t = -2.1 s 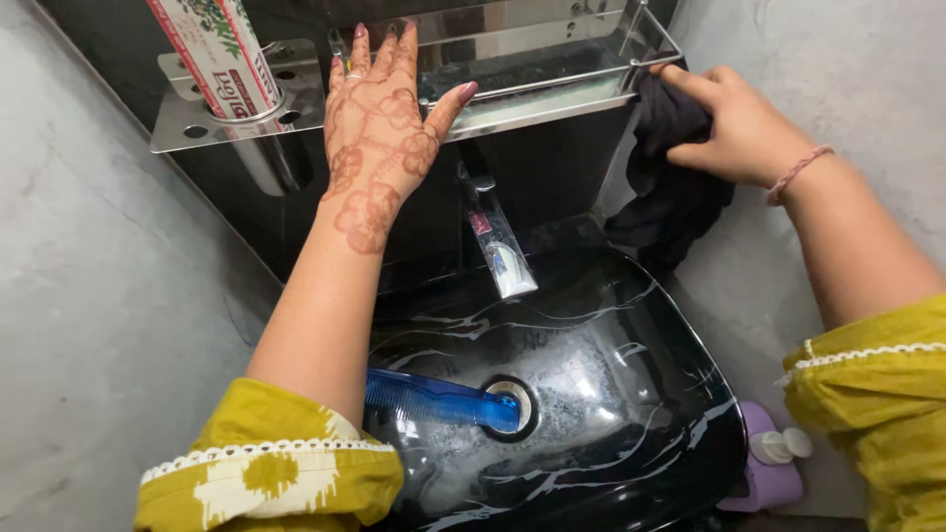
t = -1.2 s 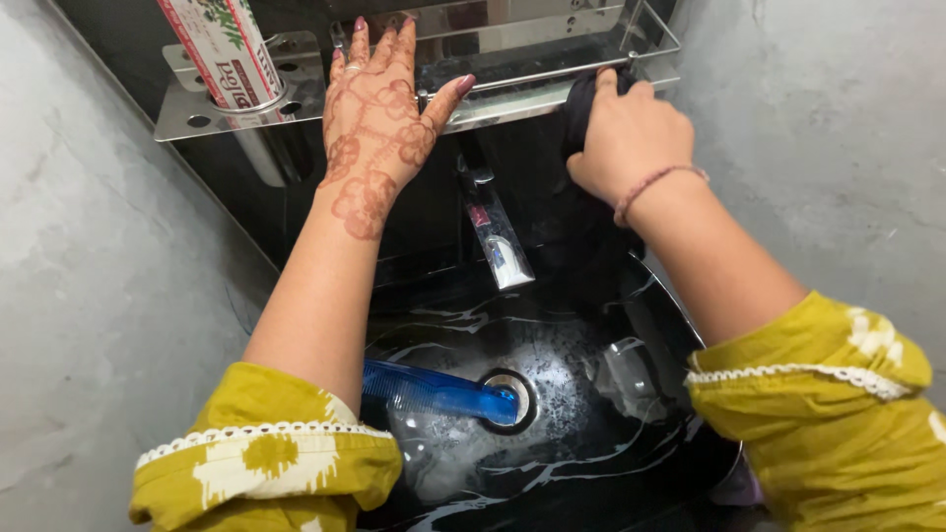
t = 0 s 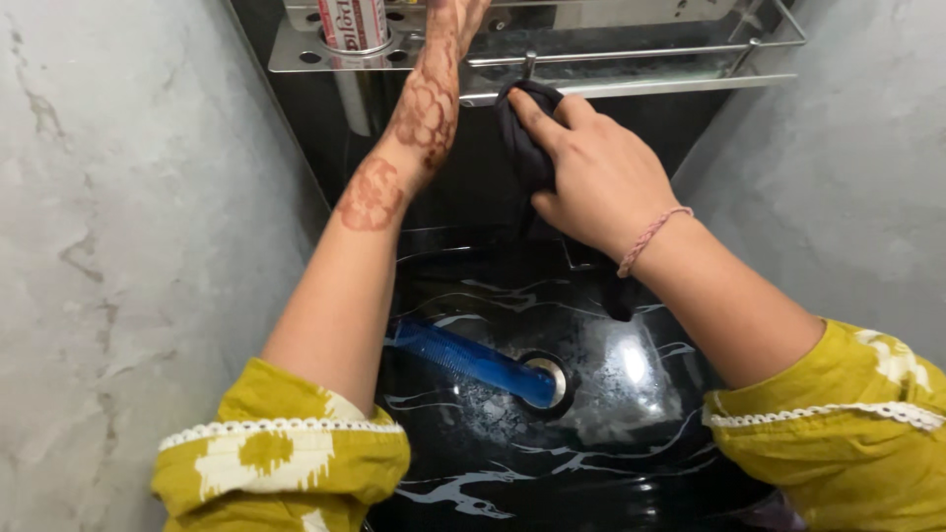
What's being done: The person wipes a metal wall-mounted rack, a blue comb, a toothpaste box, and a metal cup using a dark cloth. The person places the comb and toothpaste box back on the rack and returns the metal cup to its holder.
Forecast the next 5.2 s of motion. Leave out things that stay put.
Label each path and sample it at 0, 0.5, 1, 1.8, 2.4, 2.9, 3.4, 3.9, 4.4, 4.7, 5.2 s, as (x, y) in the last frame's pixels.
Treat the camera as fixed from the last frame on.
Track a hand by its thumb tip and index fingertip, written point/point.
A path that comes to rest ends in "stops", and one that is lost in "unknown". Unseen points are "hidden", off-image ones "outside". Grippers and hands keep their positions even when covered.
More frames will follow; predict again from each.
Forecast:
dark cloth: (538, 177) (475, 171) (431, 146) (462, 239) (524, 257) (563, 240) (648, 237) (575, 250) (609, 248) (632, 276) (693, 364)
left hand: (435, 10)/outside (390, 111)/(423, 55) (363, 148)/(397, 91) (371, 168)/(406, 118) (486, 170)/(466, 124) (498, 186)/(484, 131) (489, 185)/(478, 131) (484, 190)/(473, 131) (479, 196)/(473, 138) (482, 221)/(464, 155) (487, 373)/(477, 323)
right hand: (544, 199)/(514, 91) (495, 201)/(477, 108) (445, 180)/(464, 165) (453, 197)/(471, 141) (520, 211)/(507, 126) (563, 199)/(571, 121) (657, 192)/(658, 112) (540, 187)/(530, 113) (602, 188)/(599, 114) (636, 230)/(626, 150) (727, 360)/(714, 321)

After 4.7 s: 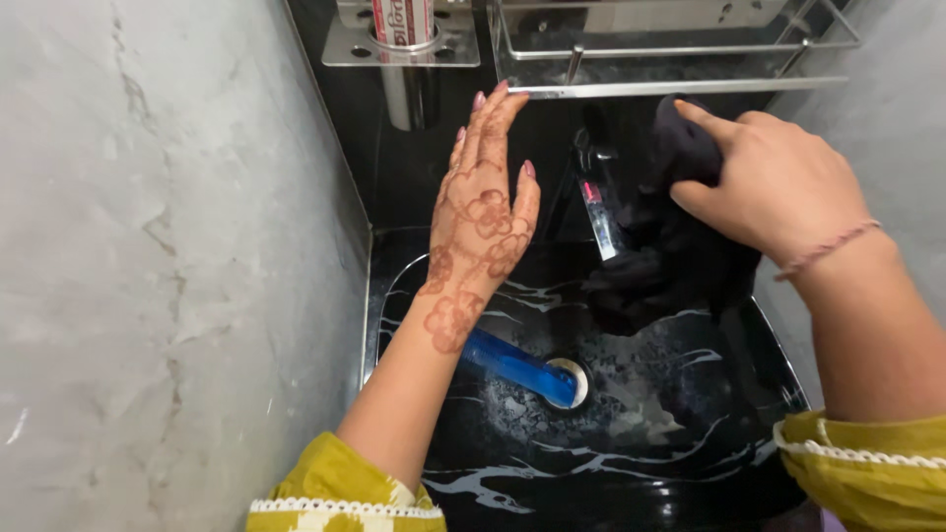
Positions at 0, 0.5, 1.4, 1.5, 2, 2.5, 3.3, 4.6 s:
dark cloth: (677, 239) (723, 338) (643, 413) (642, 417) (671, 434) stops
blue comb: (503, 362) (503, 362) (499, 403) (499, 408) (504, 407) (503, 410) (503, 420) (575, 378)
left hand: (527, 170)/(515, 96) (516, 326)/(509, 276) (517, 396)/(521, 379) (517, 400)/(521, 384) (462, 384)/(471, 357) (457, 392)/(451, 340) (463, 377)/(450, 352) (488, 354)/(490, 338)
right hand: (686, 191)/(686, 102) (760, 330)/(751, 290) (667, 370)/(679, 327) (671, 373)/(695, 322) (580, 420)/(576, 398) (559, 467)/(551, 410) (559, 466)/(549, 419) (666, 381)/(662, 360)

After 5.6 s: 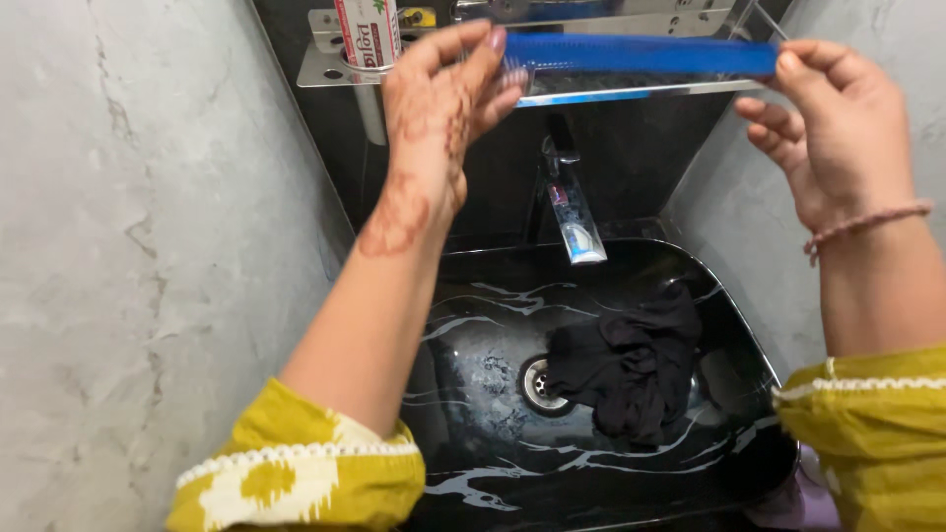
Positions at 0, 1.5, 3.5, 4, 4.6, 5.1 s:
blue comb: (636, 56) (586, 19) (489, 209) stops
toothpaste box: (368, 30) (368, 30) (344, 36) (369, 50) (412, 75) (437, 277)
left hand: (496, 36)/(491, 29) (514, 27)/(493, 23) (287, 71)/outside (307, 92)/(275, 15) (306, 110)/(344, 95) (347, 260)/(359, 245)
right hand: (788, 62)/(785, 53) (675, 13)/(689, 22) (345, 10)/(364, 9) unknown

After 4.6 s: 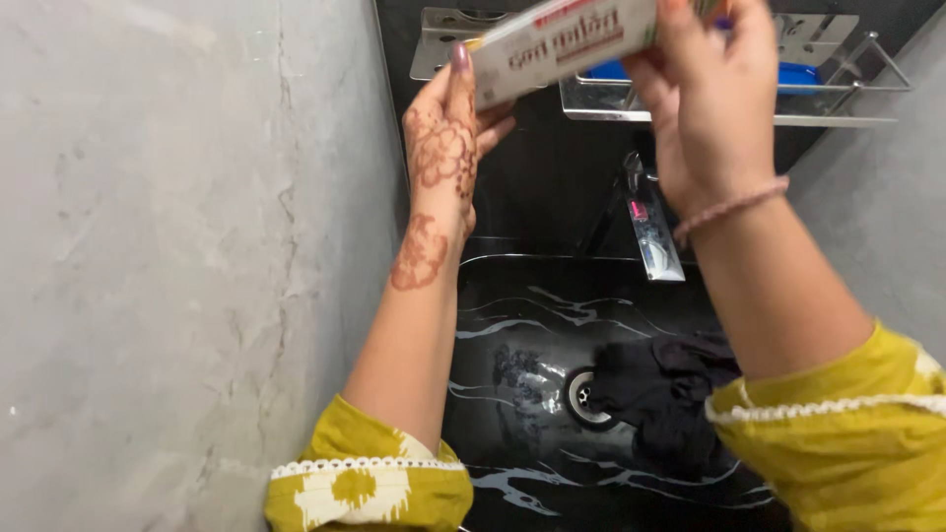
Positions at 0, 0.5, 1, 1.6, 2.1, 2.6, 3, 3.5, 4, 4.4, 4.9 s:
toothpaste box: (579, 38) (537, 248) (531, 378) (538, 392) (537, 402) (574, 426) stops
metal cup: (482, 174) (482, 174) (482, 174) (482, 174) (482, 174) (482, 174) (482, 174) (491, 89) (491, 69) (498, 43) (512, 75)
left hand: (457, 60)/(484, 52) (448, 214)/(454, 203) (483, 340)/(473, 329) (496, 367)/(484, 346) (492, 366)/(482, 348) (491, 256)/(450, 212) (493, 147)/(462, 132) (435, 110)/(455, 123) (427, 114)/(477, 109) (431, 108)/(476, 101) (453, 139)/(487, 133)
right hand: (671, 2)/outside (584, 274)/(606, 235) (565, 413)/(581, 379) (573, 427)/(581, 396) (568, 428)/(575, 391) (538, 346)/(550, 313) (537, 200)/(548, 158) (511, 75)/(517, 39) (495, 64)/(507, 51) (507, 27)/(520, 19) (538, 48)/(550, 45)

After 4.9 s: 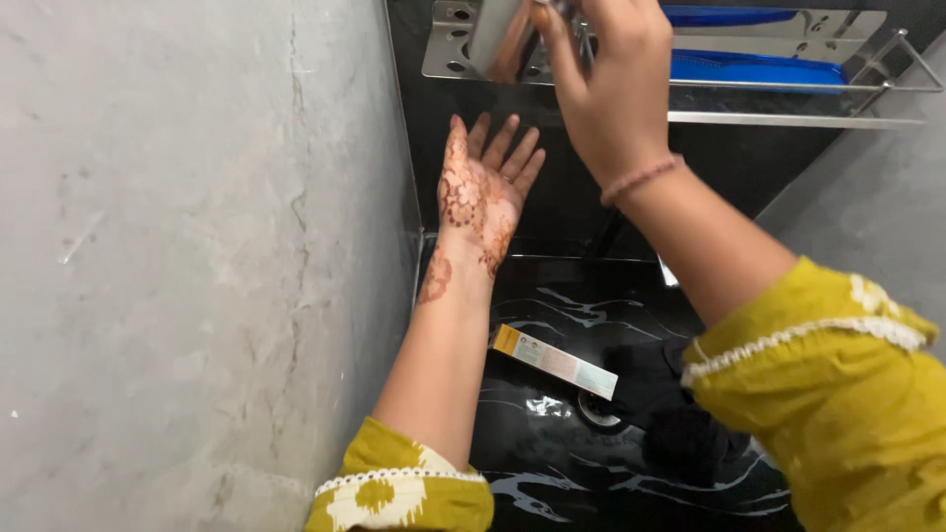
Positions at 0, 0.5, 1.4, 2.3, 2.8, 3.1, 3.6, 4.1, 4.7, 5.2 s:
dark cloth: (680, 411) (680, 411) (680, 411) (680, 411) (680, 411) (680, 411) (680, 411) (709, 465) (691, 479) (678, 507)
metal cup: (504, 33) (557, 273) (552, 377) (621, 408) (560, 363) (575, 375) (582, 382) (576, 392) (602, 367) (643, 386)
small dark grey ring: hidden hidden hidden hidden (644, 412) (669, 382) (658, 377) (640, 398) hidden hidden
left hand: (450, 120)/(487, 113) (499, 266)/(529, 275) (521, 334)/(556, 332) (641, 414)/(631, 361) (528, 336)/(532, 330) (546, 345)/(551, 342) (545, 349)/(560, 356) (538, 349)/(561, 359) (571, 359)/(584, 365) (644, 407)/(621, 357)
right hand: (538, 13)/(552, 10) (573, 313)/(577, 298) (653, 439)/(672, 392) (658, 389)/(624, 396) (654, 397)/(627, 378) (677, 380)/(664, 363) (658, 373)/(669, 344) (663, 454)/(675, 415) (687, 411)/(679, 382) (661, 398)/(647, 373)

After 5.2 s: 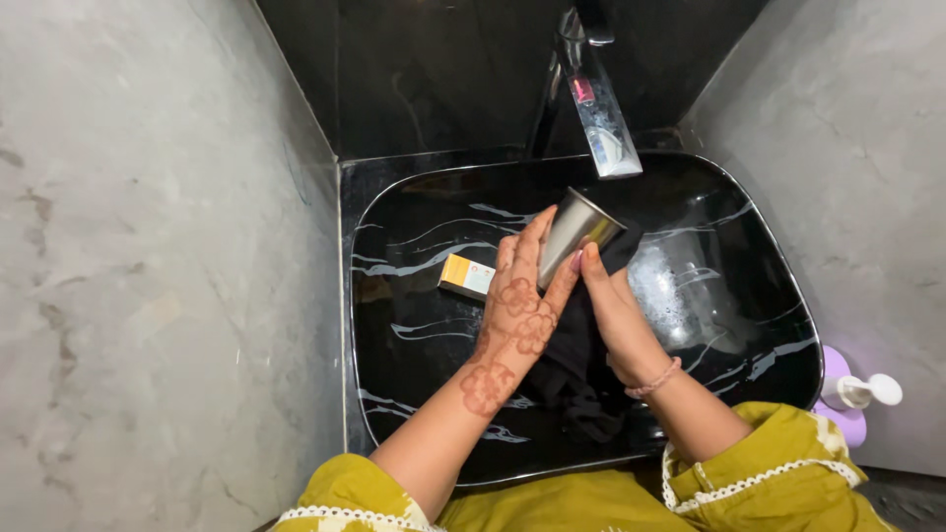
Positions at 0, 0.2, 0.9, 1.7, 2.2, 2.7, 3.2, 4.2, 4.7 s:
dark cloth: (579, 355) (588, 360) (597, 377) (587, 362) (588, 357) (587, 320) (567, 300) (545, 315) (554, 311)
metal cup: (576, 239) (596, 261) (618, 260) (589, 259) (577, 267) (547, 260) (502, 242) (505, 243) (510, 242)
left hand: (575, 260)/(550, 211) (579, 265)/(573, 231) (617, 308)/(594, 238) (588, 282)/(546, 240) (529, 246)/(546, 259) (590, 281)/(553, 219) (458, 222)/(513, 209) (456, 225)/(528, 230) (465, 221)/(527, 225)
right hand: (593, 248)/(582, 227) (602, 259)/(582, 242) (623, 246)/(599, 246) (616, 247)/(582, 244) (586, 275)/(577, 248) (533, 325)/(553, 253) (538, 308)/(556, 242) (524, 331)/(529, 297) (539, 312)/(539, 274)

